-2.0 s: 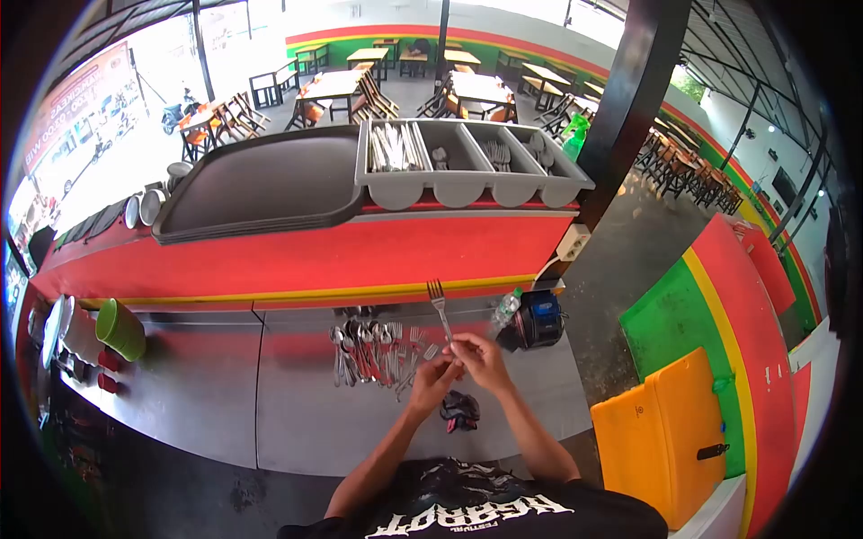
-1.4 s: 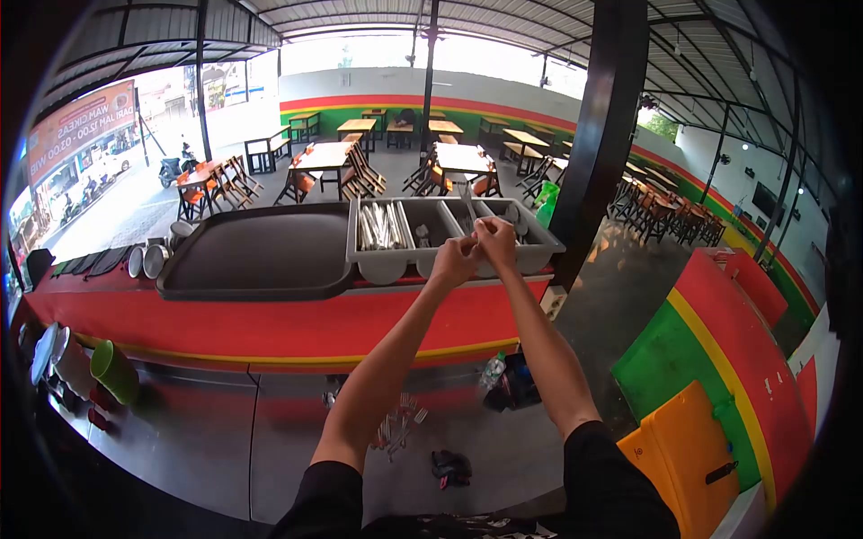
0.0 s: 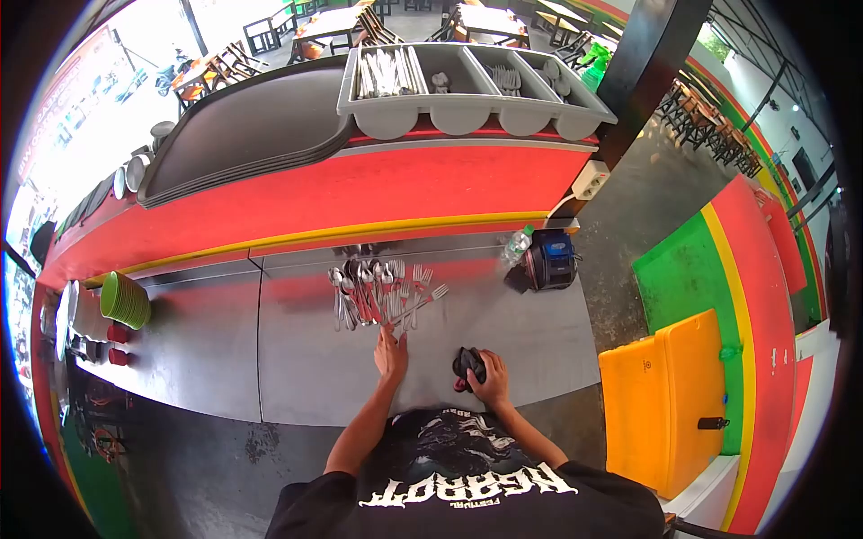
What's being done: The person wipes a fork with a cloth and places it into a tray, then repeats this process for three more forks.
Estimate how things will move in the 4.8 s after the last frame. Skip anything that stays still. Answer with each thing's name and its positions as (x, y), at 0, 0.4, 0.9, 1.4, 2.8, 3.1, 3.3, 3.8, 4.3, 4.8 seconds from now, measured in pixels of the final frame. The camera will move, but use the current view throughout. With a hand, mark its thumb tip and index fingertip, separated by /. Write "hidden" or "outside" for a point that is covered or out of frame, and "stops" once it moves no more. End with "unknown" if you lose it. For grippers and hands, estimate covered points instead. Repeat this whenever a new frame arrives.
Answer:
metal fork: (419, 306) (420, 308) (437, 352) (418, 374) (451, 359) (447, 355) (442, 357) (455, 361) (444, 347) (460, 369)
dark gray and pink cloth: (468, 367) (470, 369) (449, 377) (435, 370) (480, 339) (460, 375) (454, 388) (453, 384) (438, 381) (483, 345)
left hand: (404, 337)/(391, 327) (404, 327)/(396, 321) (421, 371)/(428, 384) (415, 381)/(419, 389) (433, 378)/(436, 388) (433, 379)/(437, 391) (433, 381)/(433, 399) (433, 375)/(441, 386) (431, 378)/(437, 388) (438, 397)/(440, 409)
right hand: (470, 371)/(480, 352) (472, 371)/(482, 353) (455, 368)/(460, 356) (434, 354)/(435, 342) (494, 322)/(500, 313) (467, 357)/(454, 353) (459, 371)/(440, 365) (450, 359)/(445, 361) (430, 376)/(434, 365) (490, 321)/(496, 316)

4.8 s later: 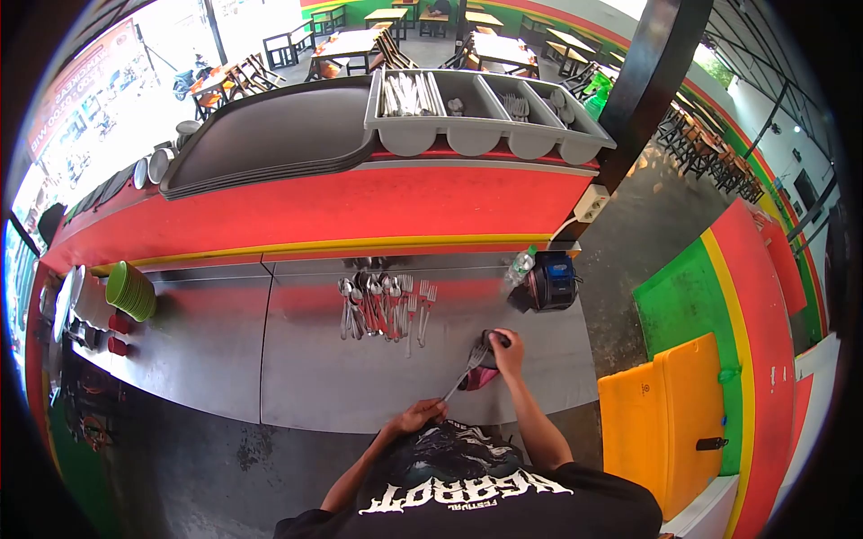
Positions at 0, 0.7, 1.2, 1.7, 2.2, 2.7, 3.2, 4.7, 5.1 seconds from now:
metal fork: (464, 375) (467, 361) (464, 371) (474, 322) (533, 174) (523, 103) (521, 105) hidden hidden
dark gray and pink cloth: (485, 358) (449, 383) (481, 363) (459, 359) (459, 359) (459, 359) (459, 359) (447, 365) (449, 363)
left hand: (441, 404)/(441, 417) (440, 390)/(441, 395) (441, 398)/(443, 412) (452, 371)/(458, 385) (528, 224)/(523, 223) (526, 104)/(519, 106) (520, 106)/(511, 108) (429, 339)/(420, 336) (426, 340)/(423, 349)
right hand: (493, 335)/(499, 330) (449, 370)/(452, 362) (491, 340)/(490, 337) (467, 347)/(457, 341) (530, 196)/(524, 190) (525, 88)/(526, 92) (522, 97)/(529, 103) (452, 391)/(456, 362) (452, 390)/(459, 363)

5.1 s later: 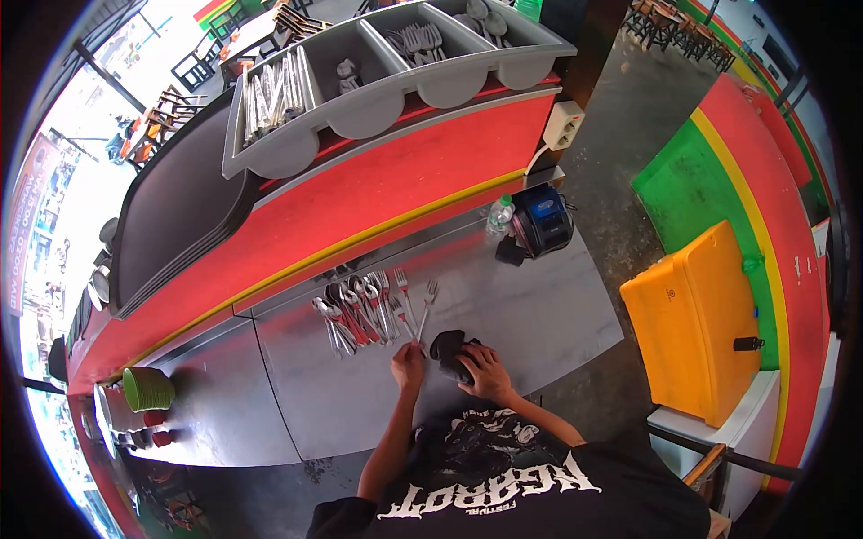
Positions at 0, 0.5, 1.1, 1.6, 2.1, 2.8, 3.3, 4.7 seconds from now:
metal fork: (425, 314) (450, 348) (446, 363) (448, 343) (444, 347) hidden hidden (448, 340)
dark gray and pink cloth: (452, 353) (470, 351) (434, 346) (454, 313) (439, 358) (422, 362) (429, 362) (424, 390)
left hand: (418, 340)/(420, 347) (436, 379)/(444, 382) (441, 384)/(448, 384) (442, 380)/(447, 387) (441, 384)/(447, 385) (442, 380)/(447, 381) (439, 381)/(447, 388) (432, 378)/(434, 367)
right hand: (462, 383)/(459, 356) (469, 365)/(474, 344) (447, 362)/(437, 346) (455, 322)/(462, 307) (445, 378)/(432, 363) (430, 371)/(430, 354) (448, 367)/(436, 355) (433, 403)/(427, 387)

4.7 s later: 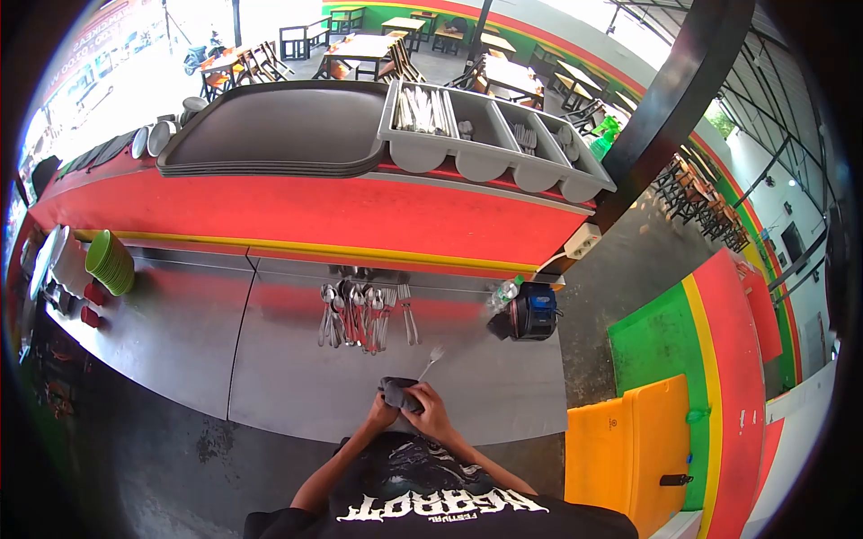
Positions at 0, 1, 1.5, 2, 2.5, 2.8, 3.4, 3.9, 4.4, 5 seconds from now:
metal fork: (423, 372) (399, 372) (399, 378) (403, 386) (448, 358) (467, 309) (522, 142) (522, 121) hidden hidden
dark gray and pink cloth: (399, 395) (457, 365) (398, 396) (448, 375) (432, 401) (432, 401) (432, 401) (432, 401) (432, 401) (430, 409)
left hand: (402, 394)/(408, 386) (392, 392)/(393, 395) (390, 404)/(392, 407) (393, 405)/(396, 407) (426, 388)/(432, 391) (449, 345)/(454, 348) (527, 153)/(511, 156) (523, 142)/(515, 143) (523, 157)/(514, 149) (408, 356)/(402, 348)
right hand: (404, 408)/(406, 390) (458, 367)/(468, 365) (407, 403)/(408, 387) (449, 373)/(460, 370) (445, 371)/(439, 362) (464, 322)/(459, 315) (530, 128)/(527, 129) (523, 129)/(525, 132) (533, 120)/(533, 121) (417, 415)/(419, 399)

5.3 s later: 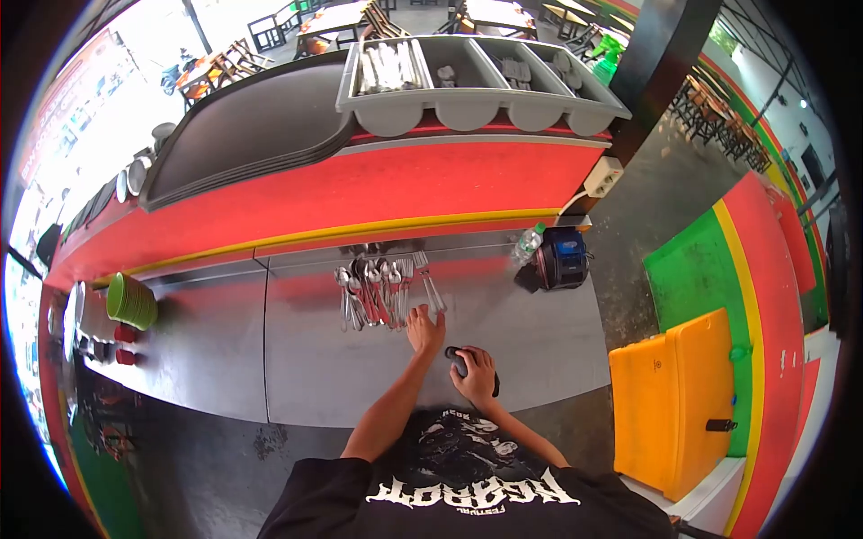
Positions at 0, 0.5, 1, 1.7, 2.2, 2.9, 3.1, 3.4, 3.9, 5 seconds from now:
metal fork: (429, 280) (429, 280) (439, 282) (451, 289) (448, 317) (451, 325) stops
dark gray and pink cloth: (467, 368) (469, 349) (470, 343) (470, 344) (470, 346) (474, 349) (472, 348) (473, 347) (472, 348) (465, 348)
left hand: (441, 312)/(427, 309) (440, 309)/(430, 303) (437, 308)/(432, 304) (439, 310)/(433, 314) (450, 349)/(447, 354) (452, 360)/(449, 365) stops
right hand: (455, 366)/(460, 353) (458, 345)/(464, 332) (458, 338)/(464, 324) (457, 339)/(463, 326) (460, 336)/(471, 325) (465, 343)/(469, 333) (464, 342)/(468, 333) (464, 342)/(467, 334) (465, 347)/(466, 336) (469, 366)/(464, 341)

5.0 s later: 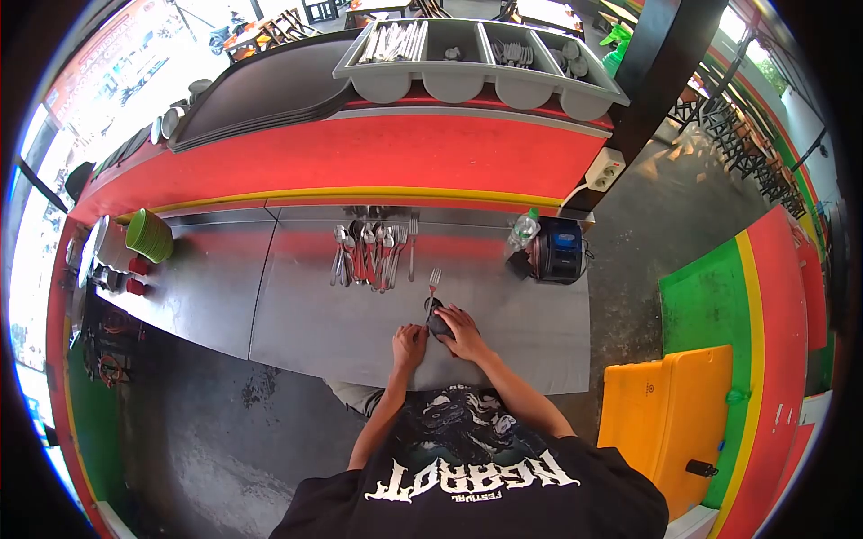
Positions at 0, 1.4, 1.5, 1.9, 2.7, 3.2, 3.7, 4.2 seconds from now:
metal fork: (430, 296) (454, 343) (455, 342) (460, 339) (452, 348) (452, 344) (455, 337) (448, 358)
dark gray and pink cloth: (440, 319) (468, 316) (472, 315) (489, 311) (465, 330) (488, 320) (490, 320) (451, 344)
left hand: (425, 328)/(423, 333) (439, 353)/(442, 357) (438, 353)/(442, 358) (438, 355)/(442, 358) (434, 358)/(438, 361) (433, 361)/(431, 355) (434, 355)/(429, 360) (443, 364)/(445, 373)
right hand: (439, 337)/(438, 311) (468, 315)/(477, 296) (472, 313)/(483, 295) (492, 305)/(507, 294) (469, 333)/(467, 313) (491, 317)/(502, 303) (492, 316)/(502, 304) (458, 345)/(453, 326)

